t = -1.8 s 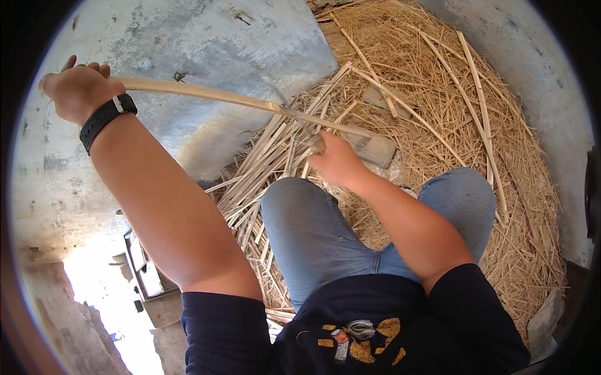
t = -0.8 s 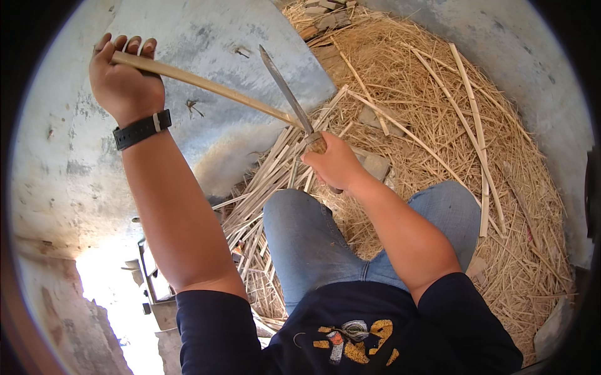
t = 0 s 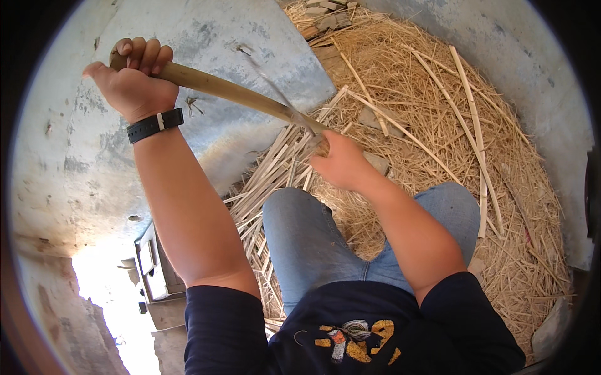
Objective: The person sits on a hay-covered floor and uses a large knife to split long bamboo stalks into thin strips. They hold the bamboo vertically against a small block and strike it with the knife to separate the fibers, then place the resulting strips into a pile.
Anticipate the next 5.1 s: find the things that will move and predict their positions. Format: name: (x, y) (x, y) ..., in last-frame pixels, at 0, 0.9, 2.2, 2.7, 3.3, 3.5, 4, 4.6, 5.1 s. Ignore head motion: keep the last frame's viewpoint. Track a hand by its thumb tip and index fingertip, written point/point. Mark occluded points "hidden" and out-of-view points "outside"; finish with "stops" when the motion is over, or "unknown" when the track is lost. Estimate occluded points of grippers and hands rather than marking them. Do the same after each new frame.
large knife with wooden handle: (291, 111) (331, 135) (340, 145) (322, 138) (280, 124) (306, 122) (298, 124) (293, 135) (323, 145)
long bamboo strip: (239, 95) (250, 115) (251, 128) (248, 120) (242, 111) (243, 107) (248, 114) (242, 126) (248, 130)
left hand: (90, 62)/(130, 52) (109, 78)/(120, 91) (104, 91)/(112, 107) (107, 87)/(119, 95) (109, 74)/(121, 81) (112, 63)/(125, 72) (108, 72)/(116, 90) (102, 91)/(109, 113) (105, 87)/(107, 111)
right hand: (313, 157)/(317, 142) (332, 165)/(334, 151) (337, 171)/(337, 170) (325, 168)/(327, 160) (308, 166)/(306, 147) (318, 161)/(318, 147) (309, 165)/(311, 159) (314, 173)/(314, 168) (321, 173)/(323, 169)

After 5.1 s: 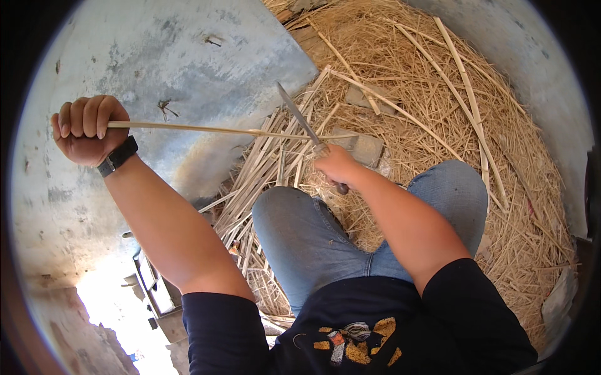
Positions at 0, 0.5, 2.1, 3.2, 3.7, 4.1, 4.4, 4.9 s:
large knife with wooden handle: (310, 133) (320, 129) (310, 131) (277, 138) (284, 136) (291, 127) (293, 109) (300, 91)
long bamboo strip: (224, 130) (228, 121) (219, 138) (216, 139) (213, 140) (213, 145) (214, 151) (207, 137)
left hand: (59, 119)/(66, 144) (55, 106)/(65, 127) (37, 147)/(44, 165) (48, 142)/(53, 164) (49, 144)/(51, 164) unknown
right hand: (312, 164)/(314, 159) (314, 162)/(316, 153) (311, 159)/(318, 153) (298, 176)/(302, 172) (306, 171)/(302, 161) (307, 161)/(308, 158) (302, 148)/(306, 145) (302, 132)/(305, 128)

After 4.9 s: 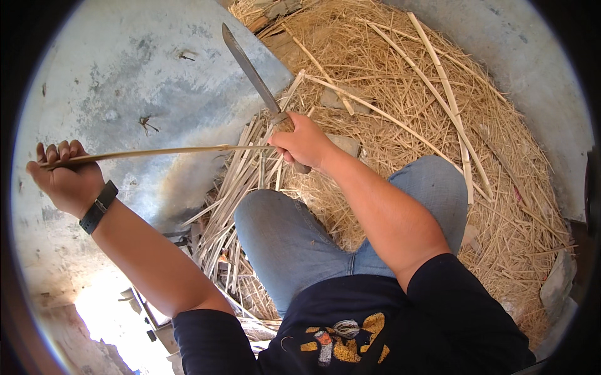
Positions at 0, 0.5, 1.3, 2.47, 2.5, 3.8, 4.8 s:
large knife with wooden handle: (269, 99) (253, 133) (236, 126) (262, 132) (258, 129) (288, 155) (294, 153)
long bamboo strip: (183, 150) (189, 136) (166, 130) (178, 129) (178, 128) (188, 152) (190, 158)
left hand: (41, 155)/(46, 144) (30, 159)/(44, 168) (33, 134)/(52, 148) (38, 123)/(52, 139) (38, 126)/(53, 143) (48, 176)/(63, 186) (52, 179)/(66, 187)
right hand: (272, 139)/(276, 134) (276, 170)/(274, 160) (267, 168)/(268, 153) (278, 169)/(277, 152) (277, 169)/(276, 150) (289, 175)/(293, 167) (299, 177)/(302, 173)

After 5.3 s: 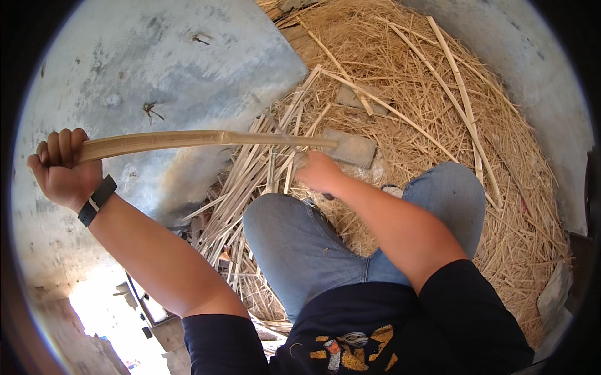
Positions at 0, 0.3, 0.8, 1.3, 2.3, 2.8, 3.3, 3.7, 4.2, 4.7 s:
large knife with wooden handle: (291, 145) (301, 148) (299, 140) (305, 138) (312, 137) (323, 135) (336, 131) (328, 81) (499, 115) (479, 169)
long bamboo strip: (199, 138) (205, 130) (206, 124) (204, 127) (136, 282) (129, 338) hidden hidden hidden hidden
left hand: (41, 150)/(49, 163) (37, 133)/(45, 148) (36, 118)/(46, 131) (32, 126)/(45, 135) unknown
right hand: (294, 177)/(296, 167) (305, 169)/(308, 162) (303, 174)/(307, 167) (310, 171)/(312, 167) (323, 165)/(326, 159) (333, 163)/(337, 161) (340, 154)/(346, 155) (337, 108)/(348, 108) (485, 133)/(488, 139) (473, 190)/(478, 189)

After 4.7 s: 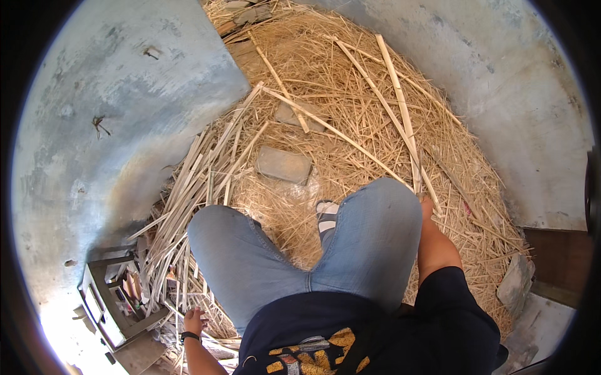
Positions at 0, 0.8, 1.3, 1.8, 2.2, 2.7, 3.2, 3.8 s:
large knife with wooden handle: (420, 180) (417, 177) (460, 162) (513, 141) (517, 174) (456, 208) (551, 165) (503, 93)
wide split bamboo slat: (402, 105) (409, 107) (426, 101) (469, 106) (465, 134) (422, 230) (509, 182) (443, 80)
thin bamboo strip: (390, 111) (390, 111) (418, 107) (449, 97) (445, 110) (405, 140) (458, 131) (552, 148)
left hand: (197, 308)/(199, 308) (203, 310)/(206, 312) (220, 313)/(222, 314) (222, 302)/(226, 303) (237, 310)/(240, 310) (217, 302)/(221, 301) (152, 248)/(154, 240) (439, 217)/(439, 126)
right hand: (413, 200)/(419, 199) (419, 203)/(423, 197) (474, 194)/(475, 189) (539, 177)/(538, 169) (534, 205)/(534, 189) (454, 250)/(460, 236) (537, 195)/(532, 192) (486, 87)/(472, 97)

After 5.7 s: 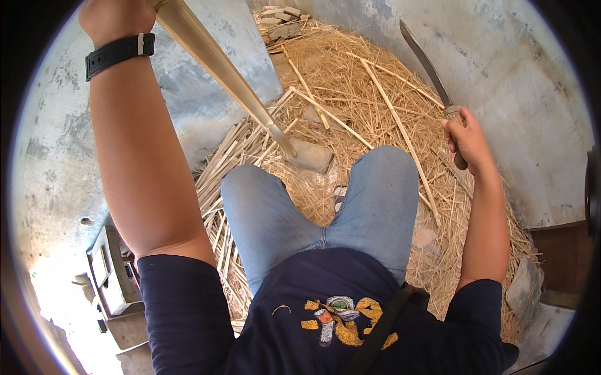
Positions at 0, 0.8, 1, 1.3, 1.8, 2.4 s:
wide split bamboo slat: hidden (217, 24) (222, 24) (222, 17) (237, 18) (251, 22)

